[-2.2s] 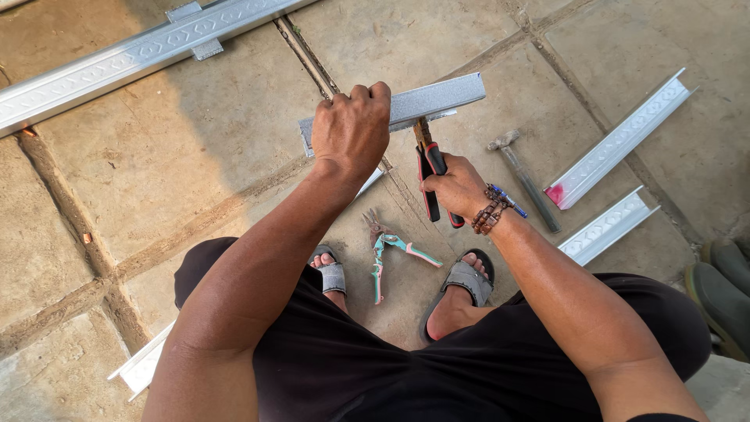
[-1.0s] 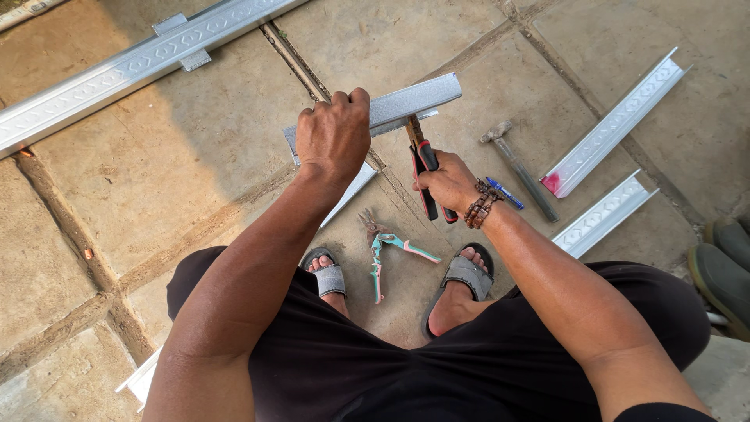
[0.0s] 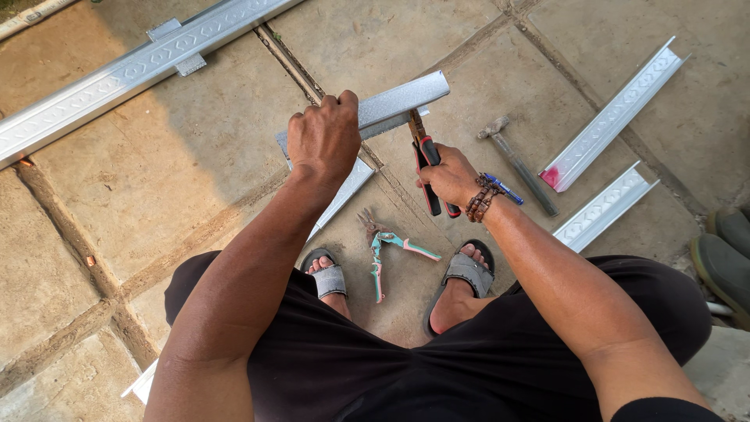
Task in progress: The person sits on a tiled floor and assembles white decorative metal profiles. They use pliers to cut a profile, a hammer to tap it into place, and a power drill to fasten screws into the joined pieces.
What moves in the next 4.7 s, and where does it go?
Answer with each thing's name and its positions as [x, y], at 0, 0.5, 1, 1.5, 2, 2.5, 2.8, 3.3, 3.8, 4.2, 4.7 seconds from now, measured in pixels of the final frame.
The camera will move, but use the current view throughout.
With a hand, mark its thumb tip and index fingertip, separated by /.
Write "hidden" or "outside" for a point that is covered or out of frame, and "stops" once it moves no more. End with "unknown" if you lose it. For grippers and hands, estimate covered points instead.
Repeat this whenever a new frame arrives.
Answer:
short metal profile with bent edges: [367, 116] [366, 116] [369, 118] [358, 116] [360, 121] [335, 128] [297, 166] [281, 200] [288, 211] [303, 220] [310, 224]
long embossed metal profile: [144, 383] [144, 383] [144, 383] [144, 383] [144, 383] [144, 383] [144, 383] [144, 383] [144, 383] [198, 272] [201, 276]
red and black pliers: [428, 156] [424, 158] [425, 159] [430, 155] [431, 158] [449, 170] [445, 186] stops
left hand: [343, 122]/[339, 119] [344, 123]/[337, 119] [346, 124]/[340, 121] [332, 119]/[331, 118] [335, 124]/[334, 125] [328, 138]/[314, 129] [289, 168]/[275, 158] [281, 211]/[263, 202] [290, 222]/[280, 207] [316, 253]/[278, 202] [313, 255]/[288, 212]
right hand: [420, 173]/[420, 168] [420, 178]/[417, 172] [418, 175]/[419, 170] [423, 177]/[425, 171] [423, 172]/[423, 170] [444, 180]/[443, 175] [436, 192]/[448, 169] [363, 157]/[362, 160] [313, 190]/[308, 184] [328, 199]/[320, 187] [348, 224]/[320, 191]

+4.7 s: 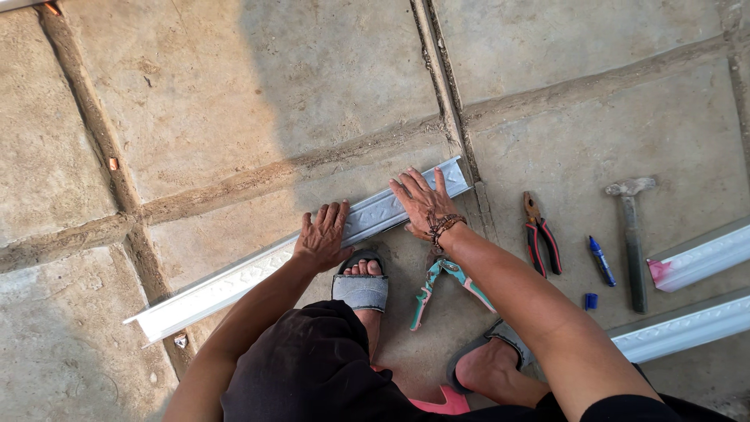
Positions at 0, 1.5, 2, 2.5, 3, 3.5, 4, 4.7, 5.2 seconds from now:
short metal profile with bent edges: [368, 215] [383, 210] [390, 230] [390, 232] [397, 234] [396, 233] [394, 230] [380, 232] [372, 236]
long embossed metal profile: [244, 278] [232, 258] [241, 273] [246, 267] [241, 272] stops
short embossed metal profile offcut: [443, 184] [453, 190] [458, 210] [459, 212] [462, 212] [461, 213] [461, 212] [461, 211] [452, 213]
left hand: [360, 252]/[349, 193] [372, 233]/[353, 192] [366, 243]/[371, 216] [370, 241]/[375, 219] [388, 250]/[383, 230] [386, 247]/[383, 228] [387, 238]/[379, 223] [376, 245]/[353, 230] [367, 243]/[355, 233]
right hand: [408, 227]/[391, 179] [408, 226]/[400, 185] [410, 237]/[401, 211] [408, 239]/[398, 216] [406, 242]/[404, 218] [406, 240]/[400, 217] [406, 239]/[399, 215] [403, 241]/[397, 218] [388, 250]/[375, 223]

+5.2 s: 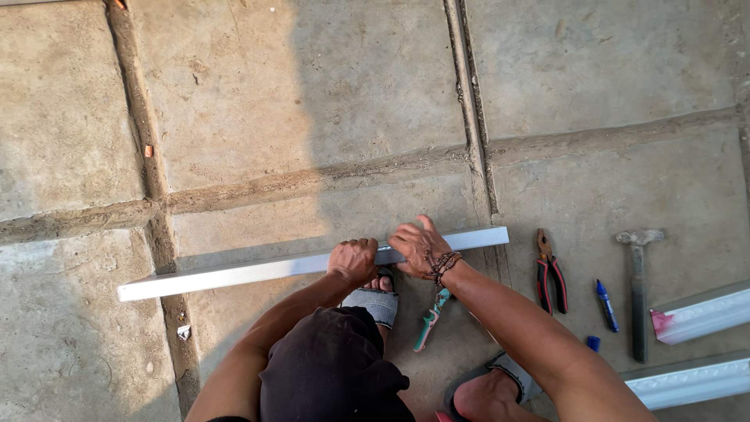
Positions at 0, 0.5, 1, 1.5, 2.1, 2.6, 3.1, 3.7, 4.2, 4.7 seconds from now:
short metal profile with bent edges: [386, 252] [385, 249] [403, 246] [411, 229] [416, 233] [429, 201] [436, 208] [451, 204] [445, 205] [437, 208]
long embossed metal profile: [267, 270] [266, 268] [265, 268] [267, 259] [272, 259] [289, 235] stops
short embossed metal profile offcut: [466, 240] [466, 238] [471, 241] [485, 215] [558, 183] [564, 176] stops
hammer: [639, 292] [639, 292] [639, 292] [639, 292] [639, 292] [654, 279] [654, 272] [454, 239] [463, 237] [477, 243]
left hand: [381, 258]/[371, 247] [402, 261]/[375, 238] [401, 262]/[373, 239] [406, 242]/[376, 226] [410, 248]/[382, 229] [420, 217]/[391, 199] [428, 220]/[405, 198] [430, 219]/[406, 198] [432, 219]/[408, 197] [425, 228]/[400, 197]
right hand: [399, 268]/[390, 241] [400, 263]/[391, 238] [448, 254]/[439, 236] [503, 209]/[500, 196] [555, 183]/[585, 178] [617, 293]/[645, 278] [627, 275]/[631, 294] [444, 255]/[463, 261] [451, 250]/[468, 259] [461, 251]/[479, 257]

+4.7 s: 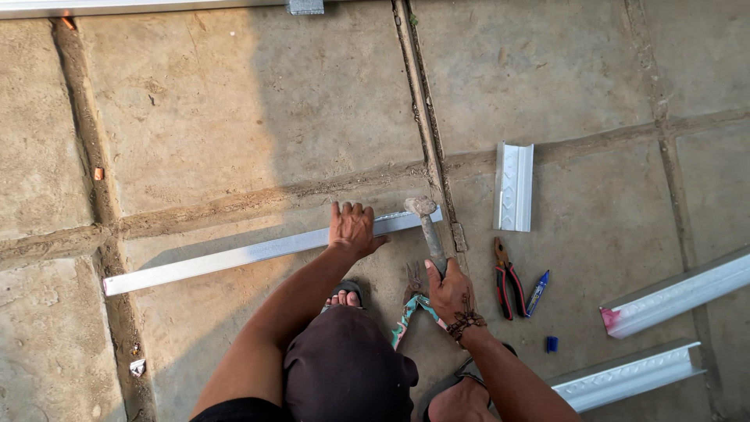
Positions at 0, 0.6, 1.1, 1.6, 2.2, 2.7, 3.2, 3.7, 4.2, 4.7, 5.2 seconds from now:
short metal profile with bent edges: [401, 222] [403, 221] [407, 220] [405, 221] [401, 224] [403, 223] [403, 222] [407, 238] [409, 246] [397, 216] [389, 218]
long embossed metal profile: [258, 252] [257, 253] [259, 255] [260, 257] [260, 259] [258, 259] [258, 262] [266, 273] [270, 275] [261, 258] [256, 261]
hammer: [436, 251] [417, 248] [410, 248] [404, 253] [420, 248] [423, 255] [442, 250] [468, 260] [440, 269] [424, 244] [391, 225]
left hand: [391, 241]/[365, 212] [380, 238]/[352, 222] [378, 240]/[353, 222] [379, 239]/[354, 219] [381, 243]/[353, 219] [377, 241]/[355, 226] [380, 240]/[355, 225] [361, 276]/[372, 230] [363, 275]/[384, 240] [363, 241]/[375, 212] [353, 265]/[359, 207]
right hand: [426, 262]/[443, 267] [413, 262]/[429, 271] [406, 262]/[424, 265] [403, 267]/[421, 274] [412, 266]/[429, 273] [421, 263]/[437, 268] [428, 256]/[444, 260] [451, 265]/[466, 272] [420, 282]/[445, 271] [402, 258]/[430, 230] [384, 248]/[394, 197]

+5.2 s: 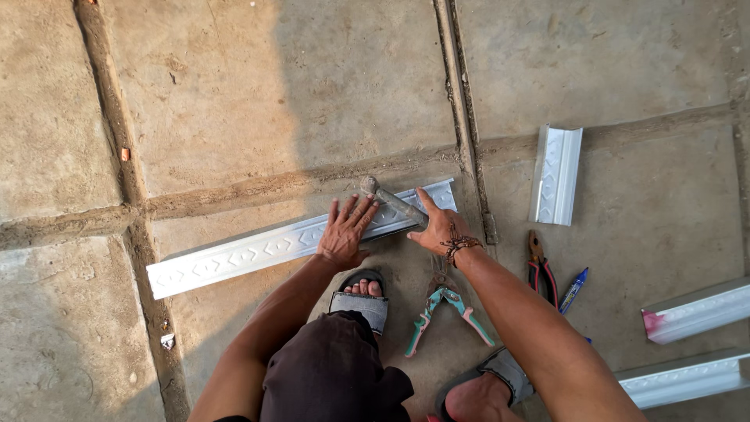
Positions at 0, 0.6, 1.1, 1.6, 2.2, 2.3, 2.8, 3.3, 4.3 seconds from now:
short metal profile with bent edges: [415, 206] [410, 204] [430, 212] [432, 211] [419, 240] [421, 242] [419, 240] [423, 240] [437, 229]
long embossed metal profile: [278, 246] [275, 246] [283, 254] [284, 257] [285, 277] [286, 278] [284, 278] [283, 281] [284, 271]
hammer: [416, 215] [409, 211] [489, 223] [505, 229] [496, 234] stops
left hand: [375, 253]/[383, 195] [366, 241]/[360, 190] [363, 233]/[367, 203] [362, 232]/[367, 210] [369, 265]/[354, 239] [371, 266]/[361, 249] [380, 266]/[371, 236] [373, 274]/[361, 233] [378, 259]/[381, 233]
right hand: [408, 237]/[421, 183] [405, 235]/[429, 180] [486, 230]/[502, 214] [498, 236]/[518, 221] [408, 256]/[403, 227] [410, 258]/[404, 231] [416, 258]/[404, 229] [443, 246]/[425, 221] [454, 242]/[433, 207]

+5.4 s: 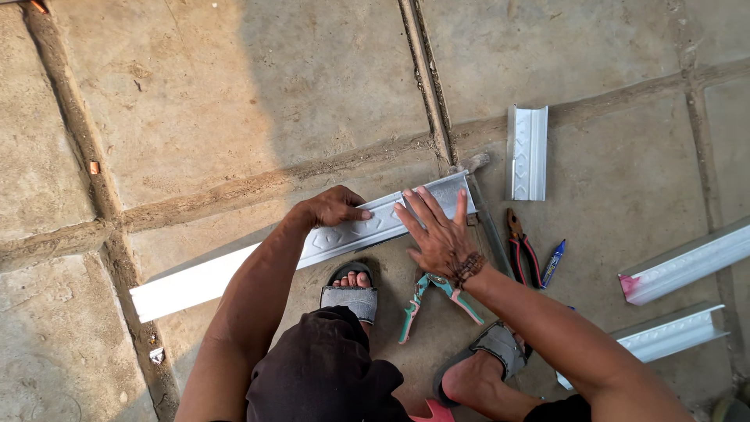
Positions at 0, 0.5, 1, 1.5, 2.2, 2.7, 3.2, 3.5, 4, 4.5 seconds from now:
short metal profile with bent edges: [441, 200] [438, 216] [438, 219] [438, 219] [424, 204] [428, 211] [427, 211] [421, 212] [429, 209] [429, 209]
long embossed metal profile: [279, 254] [274, 260] [277, 258] [278, 257] [269, 260] [266, 276] [268, 265] stops
left hand: [385, 217]/[380, 218] [391, 230]/[385, 224] [375, 262]/[370, 211] [375, 257]/[369, 213] [374, 251]/[361, 210] [373, 257]/[364, 228] [376, 239]/[364, 223] stops
right hand: [409, 252]/[398, 206] [409, 252]/[398, 208] [414, 255]/[404, 205] [413, 253]/[404, 205] [394, 241]/[386, 190] [400, 242]/[381, 214] [398, 237]/[387, 212] [400, 232]/[413, 191] [490, 252]/[516, 230] [480, 212]/[491, 213]

